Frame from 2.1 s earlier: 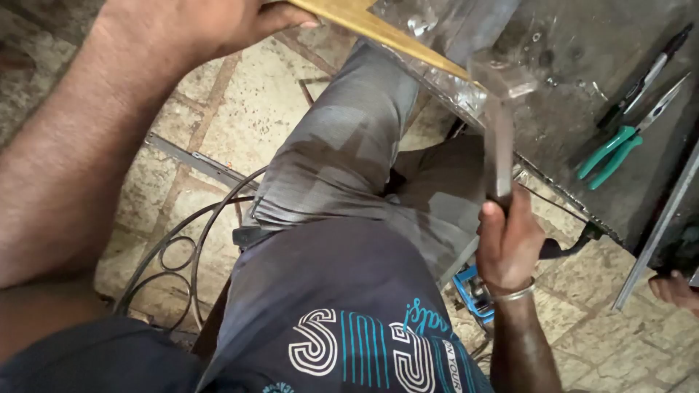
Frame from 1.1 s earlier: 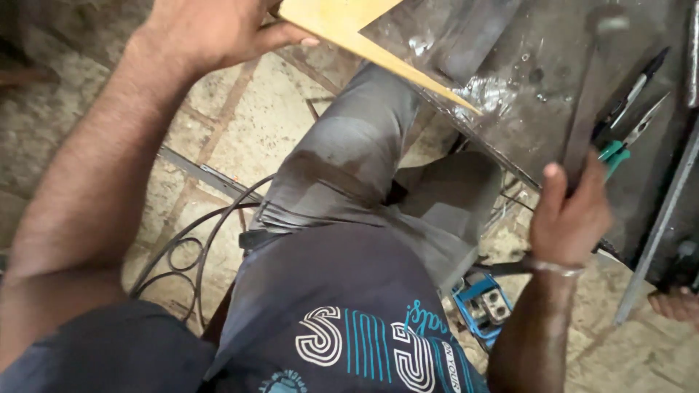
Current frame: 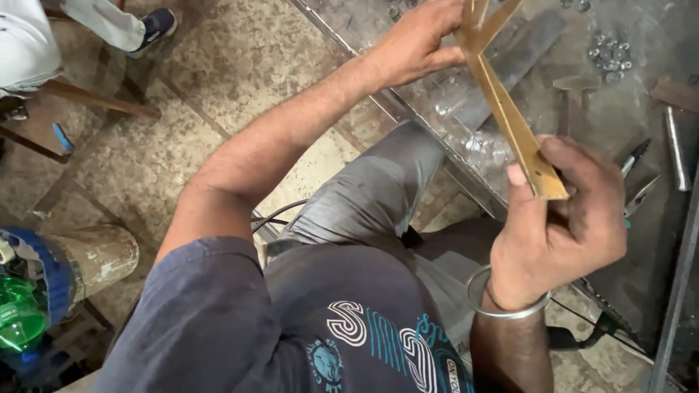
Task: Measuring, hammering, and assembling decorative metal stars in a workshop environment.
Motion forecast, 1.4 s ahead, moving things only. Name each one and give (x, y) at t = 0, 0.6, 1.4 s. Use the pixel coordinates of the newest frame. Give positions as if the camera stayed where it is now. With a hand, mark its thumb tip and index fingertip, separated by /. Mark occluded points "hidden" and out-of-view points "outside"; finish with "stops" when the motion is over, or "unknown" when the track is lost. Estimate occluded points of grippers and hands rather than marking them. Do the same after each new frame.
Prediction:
right hand: (516, 161)/(549, 150) (513, 155)/(547, 144) (519, 148)/(558, 133)

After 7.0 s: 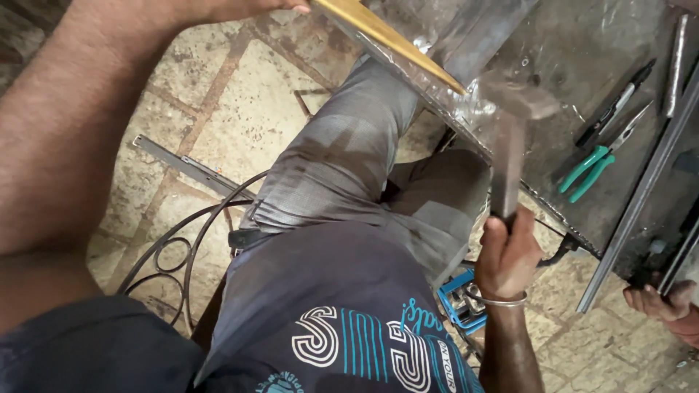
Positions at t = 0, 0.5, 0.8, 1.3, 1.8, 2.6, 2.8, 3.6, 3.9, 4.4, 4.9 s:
brass half-star piece: hidden hidden hidden outside outside outside outside (585, 26) outside outside outside
metal hammer: (508, 169) (513, 175) (541, 152) outside stops
right hand: (497, 216)/(502, 203) (498, 215)/(502, 200) (511, 197)/(521, 187) (534, 142)/(583, 112) (594, 112)/(652, 92) (654, 87)/outside (653, 84)/outside outside outside outside outside

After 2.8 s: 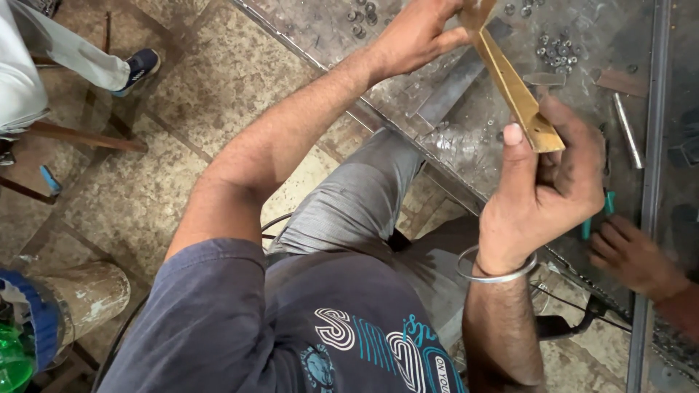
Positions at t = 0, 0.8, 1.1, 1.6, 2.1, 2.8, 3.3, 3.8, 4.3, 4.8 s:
brass half-star piece: (478, 24) (507, 111) (583, 89) (624, 104) (619, 100) (629, 99) (623, 99) (580, 106) (480, 78) (481, 46)
left hand: (471, 37)/(473, 8) (485, 145)/(474, 132) (577, 118)/(570, 133) (637, 94)/(619, 125) (634, 89)/(614, 115) (635, 87)/(626, 112) (631, 88)/(618, 108) (551, 120)/(554, 124) (474, 86)/(489, 30) (502, 37)/(485, 11)
right hand: (516, 124)/(545, 111) (583, 64)/(563, 51) (602, 58)/(572, 51) (613, 83)/(579, 74) (627, 79)/(582, 67) (616, 80)/(584, 59) (623, 75)/(583, 60) (667, 59)/(621, 59) (493, 120)/(540, 128) (469, 96)/(517, 97)

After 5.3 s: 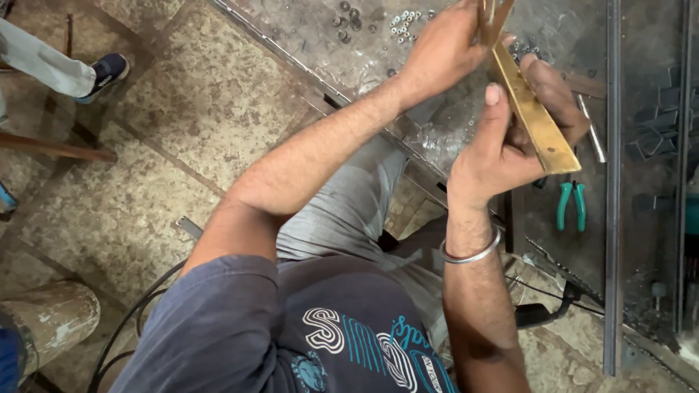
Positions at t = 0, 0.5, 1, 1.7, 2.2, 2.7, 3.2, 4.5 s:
brass half-star piece: (494, 46) (496, 45) (494, 40) (494, 40) (489, 46) (382, 122) (356, 167) (377, 184)
left hand: (511, 40)/(491, 14) (512, 40)/(492, 19) (510, 38)/(491, 23) (508, 37)/(487, 22) (470, 49)/(464, 28) (368, 149)/(332, 131) (345, 196)/(320, 193) (370, 217)/(365, 217)
right hand: (501, 90)/(542, 91) (500, 93)/(547, 93) (508, 104)/(554, 101) (512, 107)/(556, 101) (535, 121)/(577, 112) (467, 142)/(470, 137) (429, 163)/(434, 161) (517, 178)/(540, 177)

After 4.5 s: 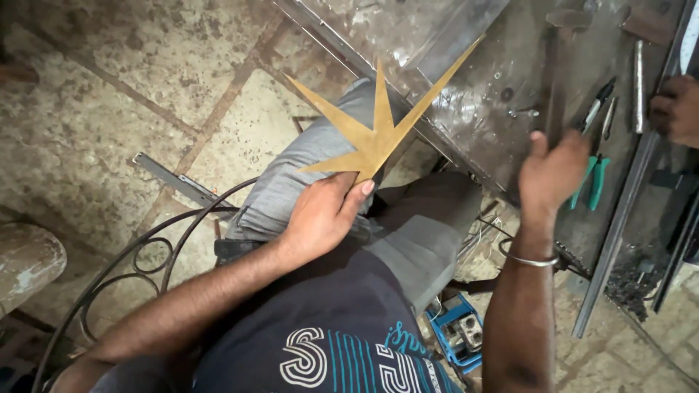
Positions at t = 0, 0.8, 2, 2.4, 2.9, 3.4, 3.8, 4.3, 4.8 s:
brass half-star piece: (377, 144) (374, 150) (367, 155) (367, 155) (363, 152) (365, 157) (360, 157) (367, 147) (362, 150)
metal hammer: (555, 93) (506, 144) (499, 128) (519, 133) (516, 137) (533, 127) (536, 134) (498, 137) (534, 118)
left hand: (367, 186)/(359, 182) (364, 189)/(359, 183) (355, 194)/(348, 188) (355, 194)/(343, 196) (351, 191)/(338, 192) (347, 197)/(343, 187) (346, 196)/(341, 190) (352, 187)/(345, 182) (346, 193)/(343, 181)
right hand: (533, 137)/(560, 138) (516, 198)/(511, 188) (521, 181)/(523, 172) (534, 185)/(528, 177) (533, 201)/(525, 190) (529, 179)/(525, 188) (536, 185)/(528, 182) (532, 199)/(521, 195) (528, 170)/(527, 169)

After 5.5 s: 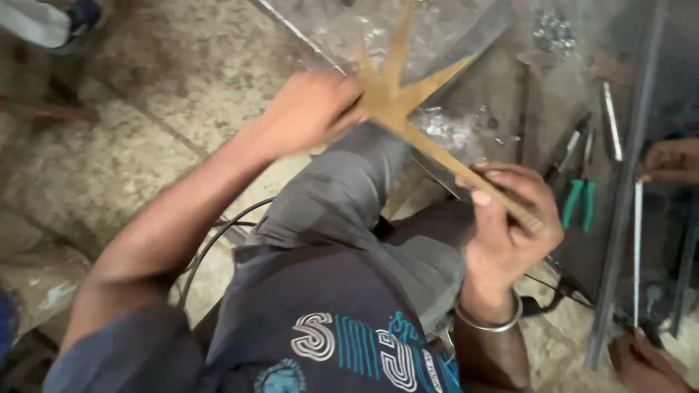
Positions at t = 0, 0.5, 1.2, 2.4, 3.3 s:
brass half-star piece: (388, 104) (494, 18) (498, 10) (582, 43) outside
left hand: (365, 119)/(353, 102) (472, 20)/outside (479, 14)/outside (547, 118)/(552, 82) (384, 212)/(387, 203)
right hand: (482, 184)/(494, 172) (524, 141)/(551, 138) (537, 140)/(571, 131) (469, 160)/(470, 141) outside

